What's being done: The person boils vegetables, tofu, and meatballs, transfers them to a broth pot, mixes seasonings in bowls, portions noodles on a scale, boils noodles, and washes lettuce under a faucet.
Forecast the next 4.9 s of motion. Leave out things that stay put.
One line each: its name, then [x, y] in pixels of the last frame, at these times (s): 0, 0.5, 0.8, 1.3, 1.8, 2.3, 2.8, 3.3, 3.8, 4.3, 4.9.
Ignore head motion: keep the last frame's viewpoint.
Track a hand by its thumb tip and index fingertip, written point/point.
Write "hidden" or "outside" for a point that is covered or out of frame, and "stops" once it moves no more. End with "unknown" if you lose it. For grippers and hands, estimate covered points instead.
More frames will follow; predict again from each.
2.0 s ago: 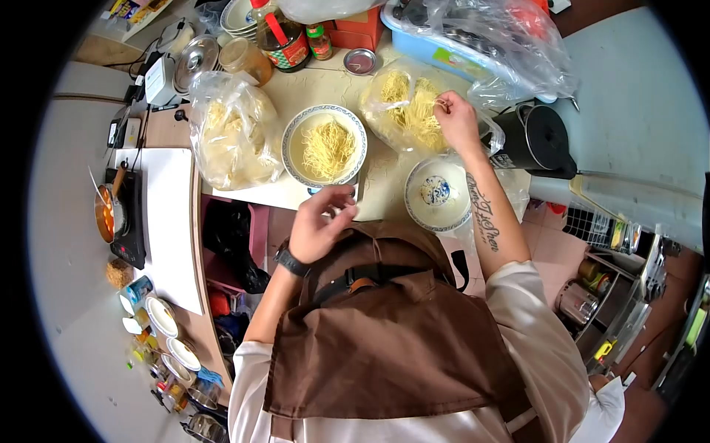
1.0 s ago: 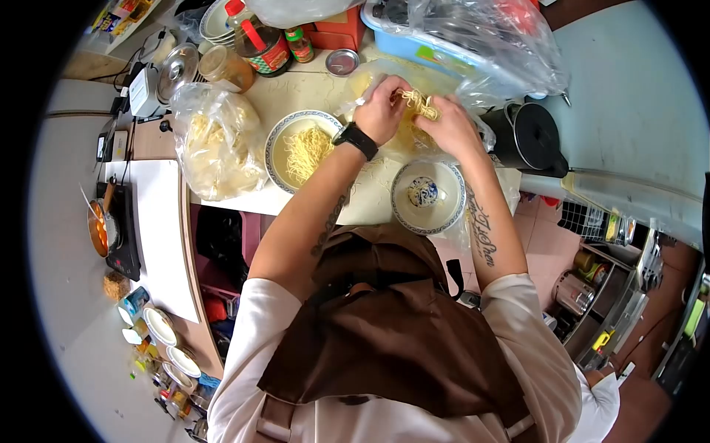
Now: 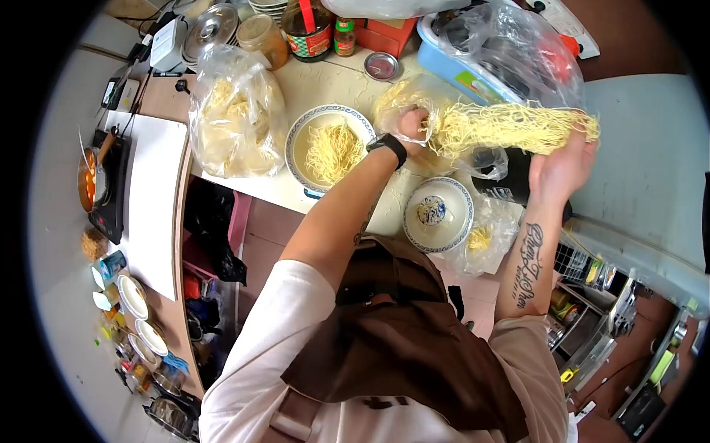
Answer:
bunch of yellow noodles: [513, 128] [503, 128] [541, 135] [471, 127] [386, 127] [306, 135] [299, 165] [299, 165] [316, 151] [337, 149] [541, 321]
left hand: [435, 134]/[435, 111] [451, 145]/[448, 124] [436, 126]/[432, 123] unknown
right hand: [568, 119]/[569, 105] [552, 111]/[551, 95] [669, 140]/[673, 135] unknown

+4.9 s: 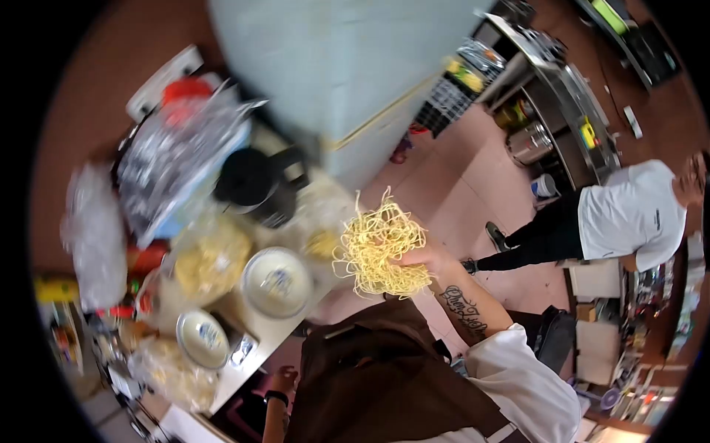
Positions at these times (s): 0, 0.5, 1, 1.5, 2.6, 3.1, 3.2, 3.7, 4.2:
bunch of yellow noodles: [383, 249] [539, 101] [497, 9] [456, 9] stops
long metal chopsticks: hidden hidden [483, 58] [483, 58] [504, 25] [466, 7] [472, 3] [463, 3] [459, 6]
left hand: [296, 373]/[292, 367] [396, 276]/[391, 276] [448, 169]/[445, 170] [511, 152]/[509, 153] [493, 140]/[492, 140] [506, 121]/[504, 123] stops
right hand: [391, 261]/[372, 221] [547, 98]/[535, 88] [497, 6]/[491, 4] outside [512, 24]/[507, 23] outside/[475, 1] outside outside [469, 0]/[468, 2]

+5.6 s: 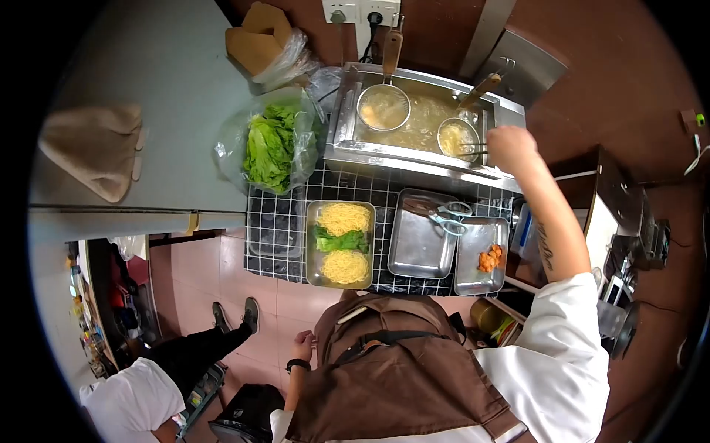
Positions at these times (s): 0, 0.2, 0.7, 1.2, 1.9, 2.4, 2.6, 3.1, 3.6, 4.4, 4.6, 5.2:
bunch of yellow noodles: [456, 141] [452, 139] [458, 134] [467, 134] [470, 133] [456, 143] [456, 145] [455, 145] [473, 133] [471, 138] [461, 139] [457, 145]
long metal chopsticks: [477, 148] [488, 145] [504, 136] [525, 124] [560, 121] [472, 155] [497, 142] [502, 147] [562, 121] [561, 132] [529, 142] [458, 238]
left hand: [310, 334]/[311, 331] [311, 335]/[313, 331] [303, 327]/[304, 324] [309, 341]/[311, 339] [314, 338]/[316, 336] [310, 329]/[311, 324] [315, 338]/[316, 335] [305, 322]/[306, 317] [311, 333]/[312, 330] [306, 315]/[306, 311] [294, 291]/[294, 287] [271, 149]/[247, 147]
right hand: [501, 148]/[500, 150] [516, 149]/[511, 145] [515, 148]/[513, 137] [574, 144]/[568, 138] [611, 147]/[604, 135] [492, 153]/[490, 154] [535, 143]/[530, 142] [533, 153]/[530, 151] [606, 145]/[600, 131] [606, 157]/[596, 143] [571, 164]/[566, 151] [460, 280]/[464, 265]

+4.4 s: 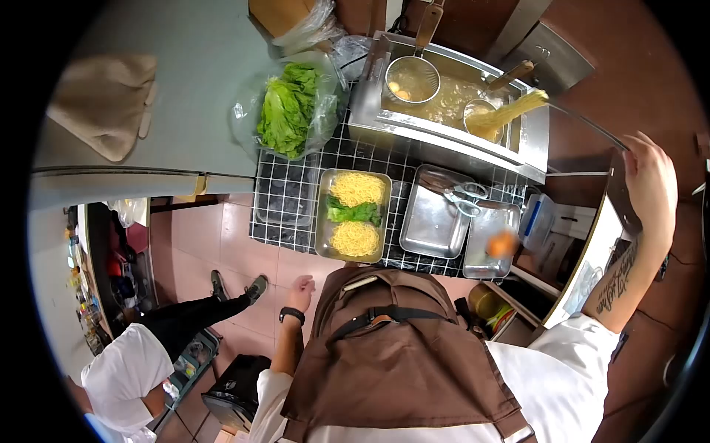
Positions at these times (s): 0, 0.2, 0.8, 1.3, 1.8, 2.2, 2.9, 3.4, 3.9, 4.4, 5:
bunch of yellow noodles: [501, 115] [489, 116] [482, 122] [482, 122] [482, 122] [482, 122] [482, 122] [482, 122] [482, 122] [482, 122] hidden
long metal chopsticks: [588, 122] [556, 127] [477, 211] [345, 115] [424, 236] [447, 224] [447, 224] [447, 224] [447, 224] [447, 224] hidden
head of lettuce: [283, 115] [283, 115] [289, 115] [281, 159] [344, 227] [395, 233] [397, 235] [394, 240] [390, 244] [291, 113] [452, 278]
loose lettuce leaves: hidden hidden hidden hidden hidden hidden hidden hidden [419, 248] [427, 286] [502, 358]
left hand: [312, 282]/[312, 278] [303, 255]/[303, 251] [292, 108]/[265, 105] [305, 168]/[262, 133] [330, 212]/[328, 193] [395, 240]/[375, 194] [386, 242]/[374, 197] [354, 224]/[364, 203] [376, 252]/[372, 207] [295, 125]/[275, 97] [501, 360]/[514, 340]
right hand: [629, 151]/[620, 137] [595, 153]/[592, 140] [478, 253]/[483, 238] [332, 166]/[339, 143] [435, 263]/[442, 251] [407, 235]/[415, 210] [418, 217]/[418, 205] [398, 211]/[396, 199] [405, 220]/[403, 199] [438, 266]/[434, 252] [516, 368]/[529, 351]

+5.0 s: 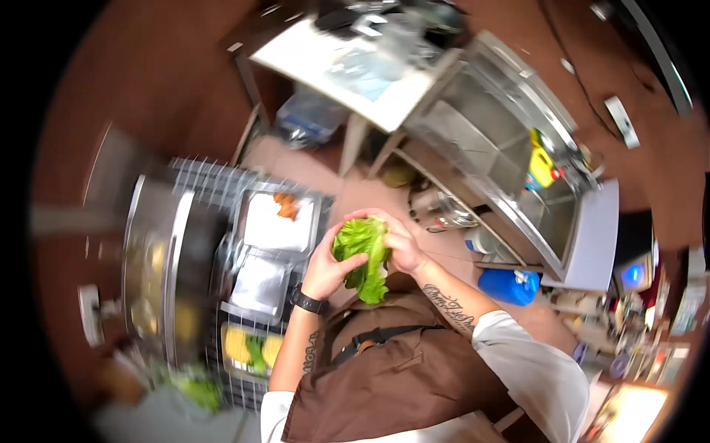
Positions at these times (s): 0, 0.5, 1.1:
loose lettuce leaves: [364, 255] [488, 122] [479, 118]
left hand: [365, 257]/[350, 228] [484, 121]/[481, 117] [483, 110]/[477, 111]
right hand: [383, 233]/[362, 210] [511, 99]/[518, 95] [482, 105]/[478, 108]

